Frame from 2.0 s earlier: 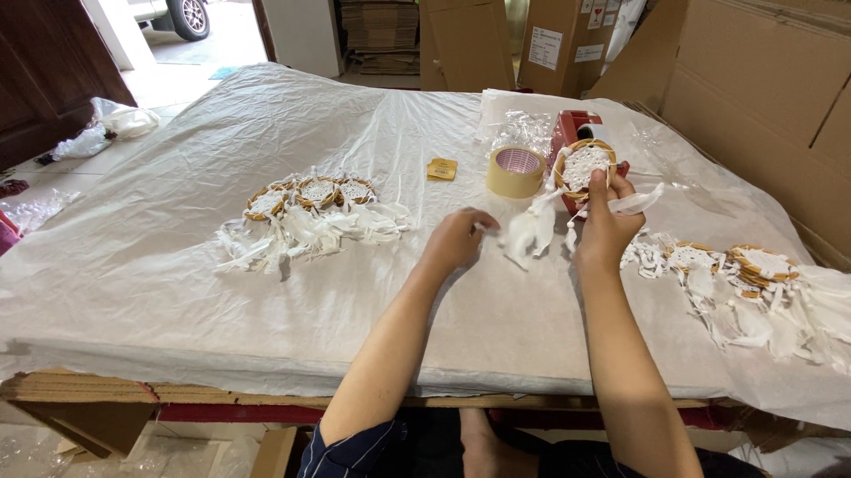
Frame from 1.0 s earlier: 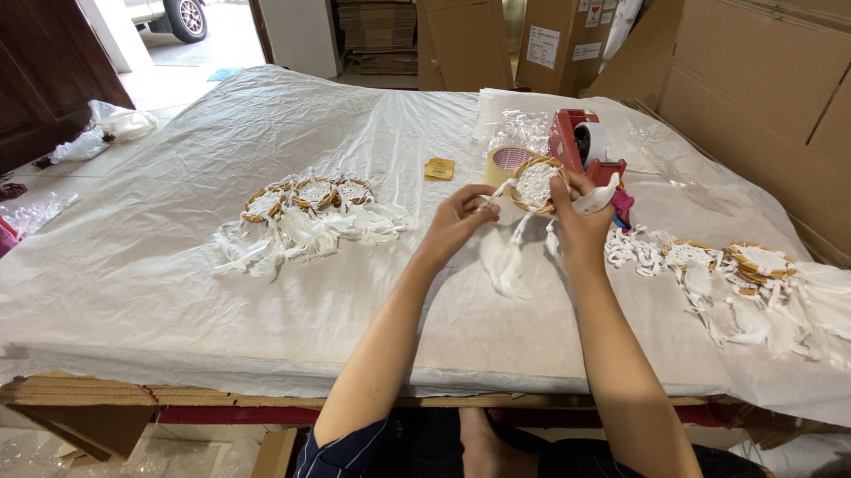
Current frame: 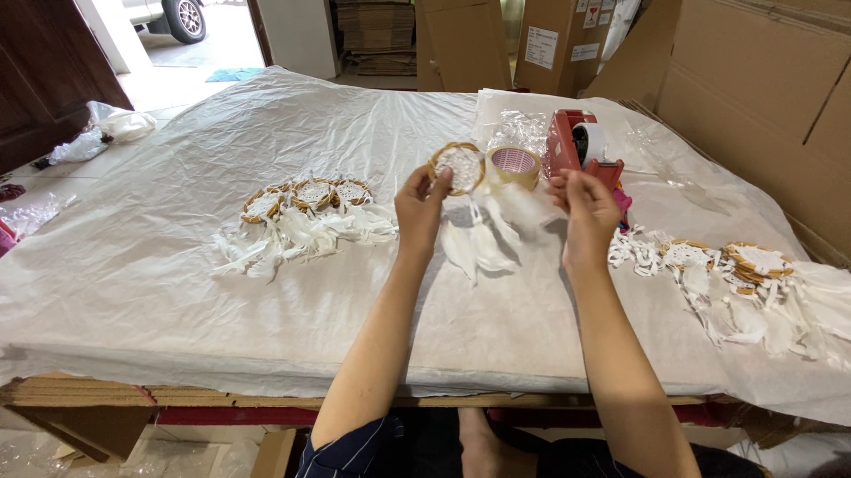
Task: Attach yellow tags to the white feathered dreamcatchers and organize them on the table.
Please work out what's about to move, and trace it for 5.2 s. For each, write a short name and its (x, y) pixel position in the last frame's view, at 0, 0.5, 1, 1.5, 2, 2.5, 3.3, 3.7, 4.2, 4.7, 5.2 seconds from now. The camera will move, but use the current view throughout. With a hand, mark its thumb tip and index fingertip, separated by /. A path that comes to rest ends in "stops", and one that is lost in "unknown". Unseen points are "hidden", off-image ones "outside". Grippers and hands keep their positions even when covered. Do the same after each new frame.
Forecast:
white feathered dreamcatcher: (459, 170) (484, 191) (461, 183) (435, 170) (447, 174) (458, 179) (466, 183) (466, 184) stops
white string: hidden hidden hidden hidden (605, 233) (635, 205) (629, 196) (632, 198) (636, 197) (653, 185) (638, 184)
left hand: (453, 170)/(446, 165) (478, 185)/(470, 172) (453, 171)/(442, 162) (422, 164)/(409, 159) (437, 165)/(423, 158) (451, 169)/(439, 160) (458, 174)/(448, 165) (456, 176)/(453, 169) (458, 178)/(451, 171) (460, 179)/(452, 173) (459, 183)/(454, 179)
right hand: (572, 177)/(565, 175) (509, 198)/(509, 190) (501, 212)/(501, 204) (538, 199)/(536, 201) (602, 244)/(619, 230) (641, 201)/(649, 199) (642, 191)/(648, 199) (644, 193)/(646, 197) (647, 194)/(654, 203) (652, 195)/(658, 198) (657, 186)/(658, 187)

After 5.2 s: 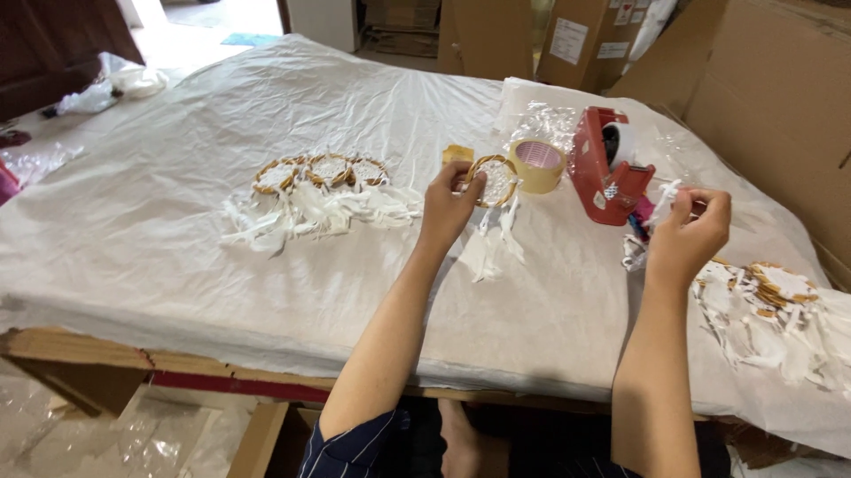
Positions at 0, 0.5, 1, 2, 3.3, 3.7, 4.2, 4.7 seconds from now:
white feathered dreamcatcher: (493, 182) (488, 177) (500, 184) (494, 200) (496, 213) (497, 211) (501, 205) (510, 209)
white string: (668, 194) (696, 201) (662, 188) (520, 196) (527, 192) (510, 197) (515, 195) (521, 195)
left hand: (483, 175)/(477, 170) (476, 171)/(473, 166) (488, 177)/(483, 170) (495, 196)/(500, 187) (499, 195)/(498, 192) (501, 197)/(498, 194) (504, 194)/(505, 184) (512, 198)/(512, 191)
right hand: (688, 198)/(689, 200) (720, 207)/(717, 208) (674, 192)/(673, 194) (536, 205)/(544, 193) (560, 189)/(548, 185) (520, 200)/(525, 191) (528, 196)/(528, 191) (531, 197)/(533, 191)

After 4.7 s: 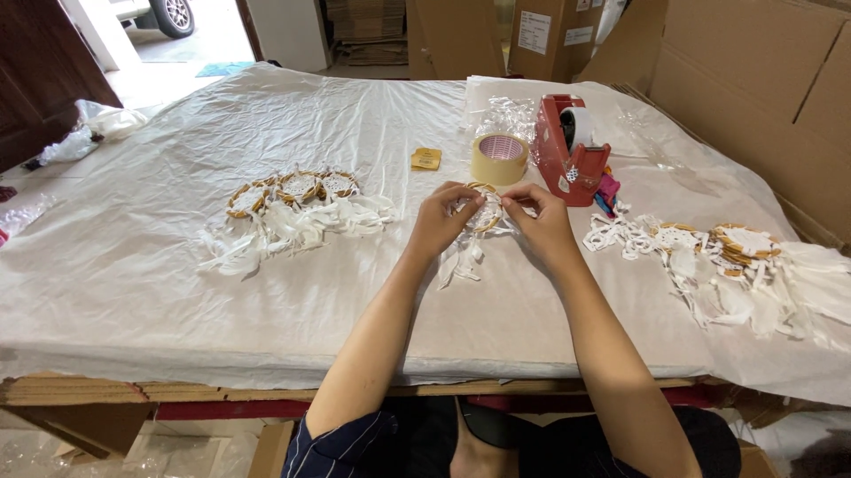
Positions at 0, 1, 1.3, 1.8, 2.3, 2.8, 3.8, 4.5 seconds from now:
left hand: (484, 202)/(483, 195) (487, 207)/(486, 196) (480, 207)/(486, 187) (484, 191)/(488, 186) (479, 187)/(481, 175) (480, 193)/(483, 175) (485, 187)/(474, 175) (484, 187)/(474, 180)
right hand: (501, 198)/(503, 193) (499, 205)/(500, 200) (493, 212)/(498, 199) (498, 211)/(506, 191) (502, 212)/(509, 191) (491, 220)/(494, 204) (483, 226)/(486, 206) (482, 229)/(484, 207)

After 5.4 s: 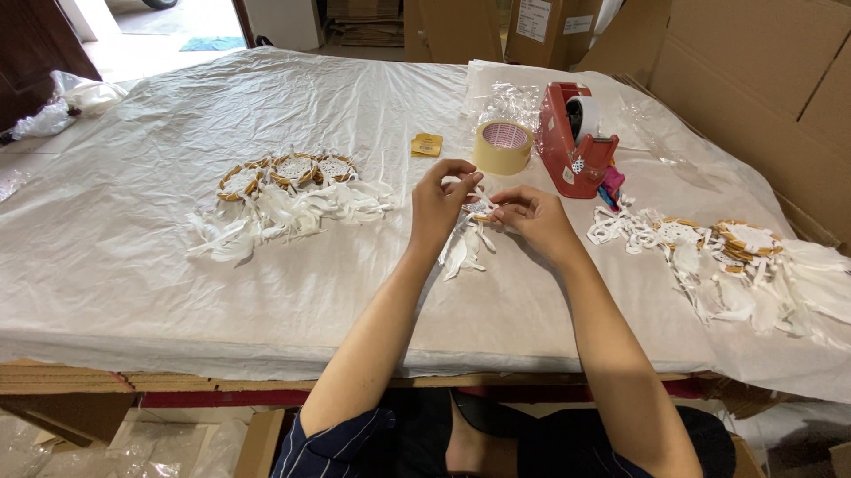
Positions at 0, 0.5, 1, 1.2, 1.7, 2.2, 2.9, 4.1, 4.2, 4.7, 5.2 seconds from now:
white string: (479, 191) (481, 196) (479, 188) (482, 186) (479, 189) (477, 191) (484, 192) (497, 187) stops
left hand: (482, 173)/(474, 165) (476, 175)/(470, 171) (461, 159)/(456, 159) (463, 158)/(458, 159) (467, 161)/(460, 161) (474, 167)/(465, 164) (487, 174)/(477, 168) (490, 171)/(480, 172) stops
right hand: (494, 211)/(493, 195) (496, 215)/(498, 204) (494, 203)/(496, 194) (498, 198)/(498, 189) (494, 202)/(491, 192) (485, 206)/(485, 195) (485, 208)/(492, 190) (508, 189)/(506, 183) (507, 191)/(506, 184) stops

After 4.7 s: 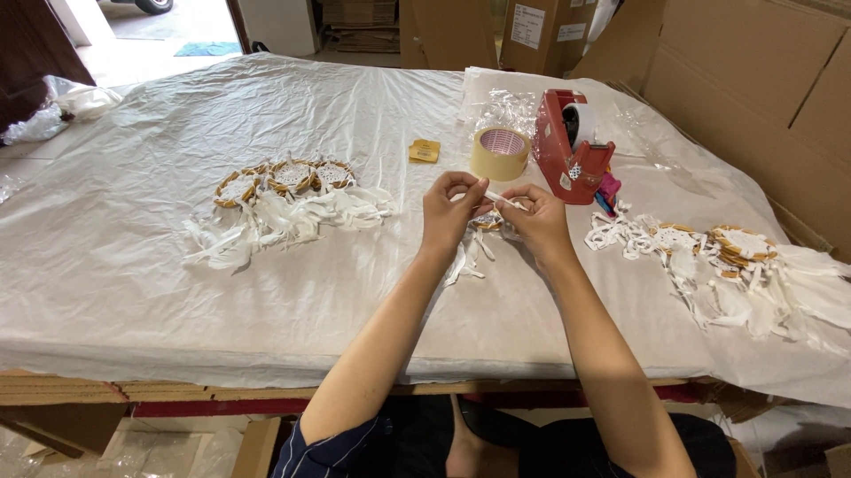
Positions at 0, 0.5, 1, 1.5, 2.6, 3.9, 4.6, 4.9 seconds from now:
left hand: (485, 178)/(476, 180) (488, 180)/(477, 184) (486, 177)/(473, 179) (485, 177)/(469, 178) (495, 184)/(485, 180) (507, 192)/(498, 182) (493, 186)/(488, 172) (490, 189)/(488, 172)

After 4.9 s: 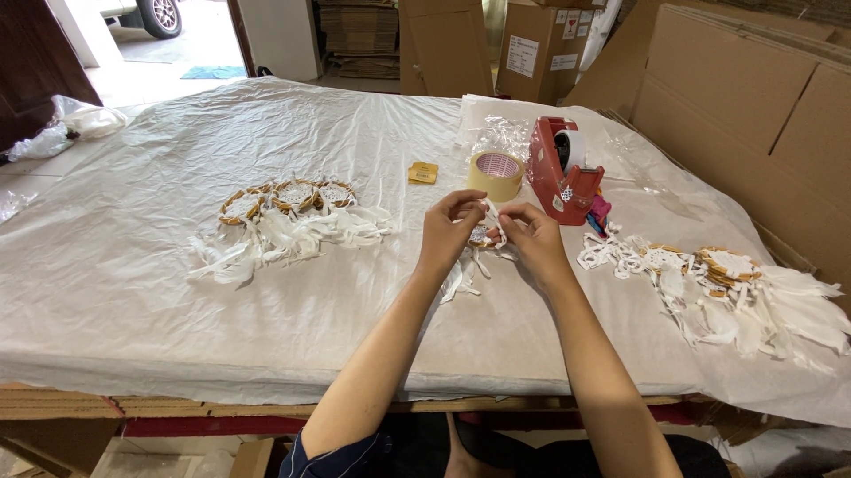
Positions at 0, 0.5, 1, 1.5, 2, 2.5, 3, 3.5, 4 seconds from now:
left hand: (484, 210)/(483, 194) (497, 212)/(495, 209) (480, 208)/(488, 212) (488, 206)/(490, 203) (493, 204)/(491, 206) (472, 198)/(475, 203) (484, 201)/(483, 190) (484, 219)/(487, 200) (483, 214)/(484, 199)

